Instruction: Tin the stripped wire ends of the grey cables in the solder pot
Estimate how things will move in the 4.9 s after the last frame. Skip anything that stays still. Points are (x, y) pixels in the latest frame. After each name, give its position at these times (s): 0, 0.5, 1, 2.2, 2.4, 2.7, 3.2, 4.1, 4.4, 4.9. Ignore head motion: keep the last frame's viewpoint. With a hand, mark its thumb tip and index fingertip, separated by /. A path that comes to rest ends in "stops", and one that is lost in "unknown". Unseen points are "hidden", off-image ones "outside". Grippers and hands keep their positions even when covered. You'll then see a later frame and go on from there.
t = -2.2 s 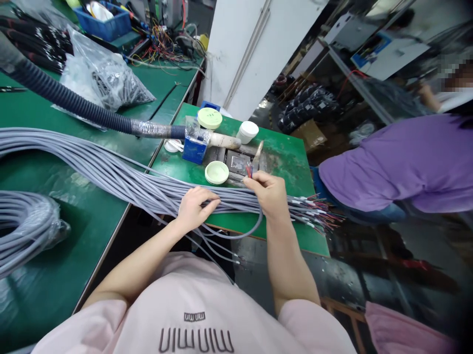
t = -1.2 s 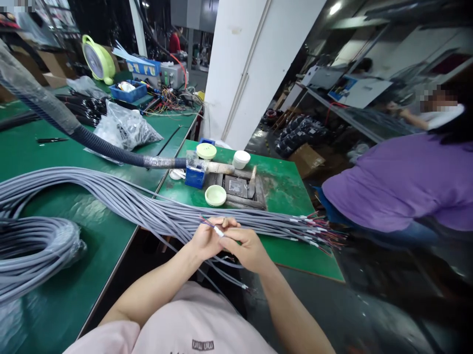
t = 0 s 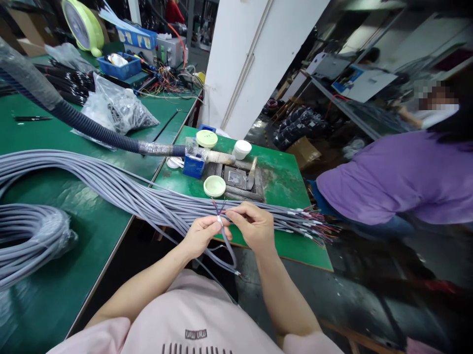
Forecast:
grey cable with stripped wire ends: (232, 256) (229, 254) (257, 214) (257, 192) (255, 185) (251, 183) (263, 213) (234, 283) (242, 284) (238, 297)
left hand: (221, 223)/(229, 224) (216, 211)/(222, 220) (199, 204)/(203, 201) (199, 205)/(201, 203) (199, 204)/(202, 203) (200, 205)/(202, 202) (200, 204)/(202, 202) (228, 230)/(231, 248) (235, 238)/(237, 256) (237, 244)/(244, 261)
right hand: (229, 211)/(228, 217) (222, 230)/(210, 226) (236, 175)/(231, 175) (244, 163)/(240, 164) (246, 164)/(244, 165) (243, 165)/(241, 167) (246, 179)/(240, 175) (236, 264)/(222, 262) (246, 268)/(230, 263) (236, 270)/(233, 276)

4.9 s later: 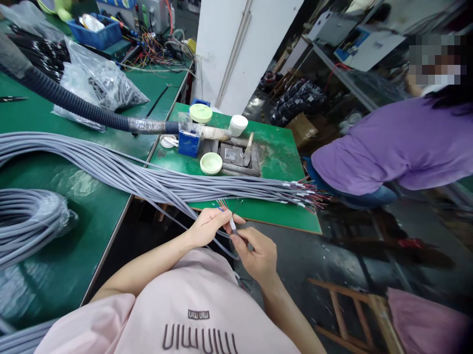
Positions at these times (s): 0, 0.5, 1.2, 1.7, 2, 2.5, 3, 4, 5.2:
grey cable with stripped wire ends: (236, 256) (242, 249) (245, 245) hidden hidden hidden hidden hidden hidden
grey cable with stripped wire ends: hidden hidden hidden hidden (252, 197) (247, 234) (237, 239) (234, 238) (232, 238)
left hand: (235, 210)/(242, 227) (241, 202)/(237, 226) (248, 214)/(245, 221) (230, 192)/(229, 190) (234, 200)/(233, 198) (236, 209)/(235, 205) (238, 203)/(230, 209) (223, 186)/(216, 194) (216, 190)/(215, 191)
right hand: (235, 234)/(232, 240) (241, 227)/(237, 234) (246, 229)/(243, 237) (243, 234)/(237, 239) (287, 196)/(272, 194) (246, 213)/(240, 221) (232, 214)/(230, 221) (228, 209)/(224, 215) (223, 207)/(221, 214)

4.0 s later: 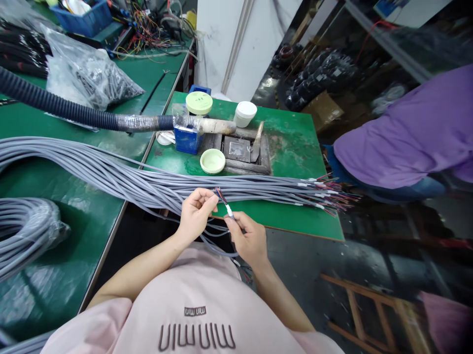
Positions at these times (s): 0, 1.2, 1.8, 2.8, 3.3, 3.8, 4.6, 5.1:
grey cable with stripped wire ends: (234, 255) (231, 254) (231, 252) (239, 234) (252, 202) (252, 202) (263, 185) (260, 190)
left hand: (220, 195)/(213, 201) (212, 198)/(212, 198) (216, 197)/(212, 200) (218, 195)/(218, 197) (209, 196)/(210, 196) (209, 197)/(209, 197) (210, 197)/(210, 197) (212, 200)/(212, 200)
right hand: (228, 218)/(224, 224) (222, 216)/(220, 223) (223, 213)/(220, 220) (222, 184)/(222, 189) (213, 158)/(217, 163) (215, 159)/(217, 162) (242, 149)/(243, 152) unknown

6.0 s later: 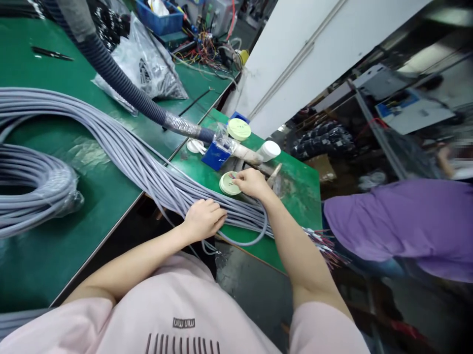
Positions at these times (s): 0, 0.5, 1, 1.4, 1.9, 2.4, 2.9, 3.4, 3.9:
grey cable with stripped wire ends: (263, 231) (277, 225) (272, 216) (277, 221) (266, 267) (255, 279) (252, 273) (245, 278) (258, 270)
left hand: (227, 216)/(224, 215) (227, 216)/(224, 215) (228, 215)/(226, 215) (229, 215)/(226, 215) (245, 218)/(240, 212) (250, 230)/(248, 229) (256, 237)/(256, 245) (251, 241)/(249, 251) (244, 217)/(245, 224)
right hand: (234, 181)/(236, 185) (258, 176)/(257, 182) (262, 180)/(262, 185) (264, 180)/(265, 187) (252, 210)/(250, 221) (255, 230)/(251, 212) (252, 235)/(246, 225) (251, 223)/(246, 224) (247, 234)/(244, 225)

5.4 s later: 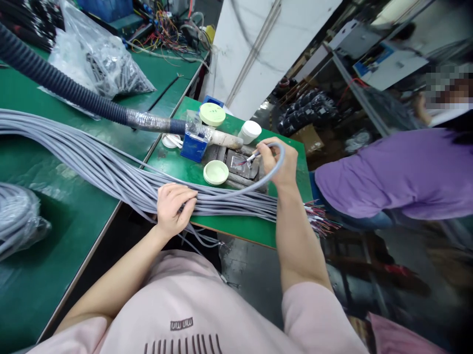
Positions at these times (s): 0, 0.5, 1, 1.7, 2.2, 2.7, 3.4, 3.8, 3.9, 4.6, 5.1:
grey cable with stripped wire ends: (271, 174) (248, 165) (254, 170) (253, 286) (247, 288) (241, 287) (239, 288) (254, 294) (257, 282) hidden hidden
grey cable with stripped wire ends: hidden hidden hidden hidden hidden hidden hidden hidden hidden (244, 222) (266, 230)
left hand: (193, 200)/(198, 195) (193, 199)/(195, 191) (193, 199)/(194, 192) (235, 234)/(237, 234) (231, 231)/(231, 237) (227, 227)/(225, 238) (225, 226)/(218, 240) (233, 226)/(231, 227) (229, 224)/(228, 222) (232, 229)/(227, 223) (238, 233)/(235, 233)
right hand: (259, 144)/(253, 148) (260, 144)/(254, 148) (261, 148)/(255, 152) (242, 258)/(242, 255) (236, 258)/(236, 257) (235, 258)/(226, 256) (233, 260)/(223, 259) (263, 272)/(253, 266) (272, 278)/(261, 267) (219, 254)/(212, 250) (303, 234)/(292, 229)

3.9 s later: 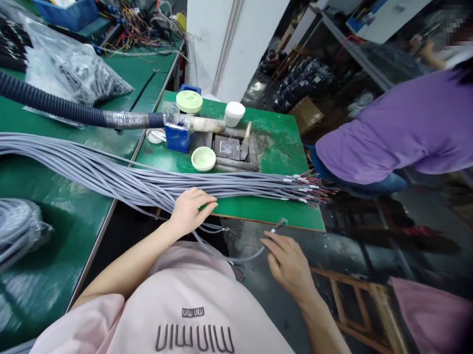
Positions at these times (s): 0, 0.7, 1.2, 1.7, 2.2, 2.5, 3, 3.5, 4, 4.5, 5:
grey cable with stripped wire ends: hidden (236, 202) (254, 204) (226, 225) (224, 219) (224, 215) (219, 214) (214, 213) (235, 240) (226, 210) (244, 216)
left hand: (217, 204)/(218, 203) (225, 210)/(220, 206) (227, 211)/(225, 212) (221, 201)/(226, 202) (225, 209)/(219, 213) (208, 191)/(206, 194) (204, 193)/(203, 192) (202, 189)/(200, 188) (220, 215)/(221, 217) (212, 206)/(209, 208) (204, 192)/(203, 194)
right hand: (269, 249)/(257, 241) (213, 235)/(208, 232) (290, 201)/(281, 199) (230, 233)/(222, 240) (224, 219)/(218, 224) (225, 217)/(216, 218) (219, 216)/(211, 216) (213, 217)/(210, 219) (219, 205)/(208, 206) (221, 206)/(216, 203) (208, 163)/(212, 172)

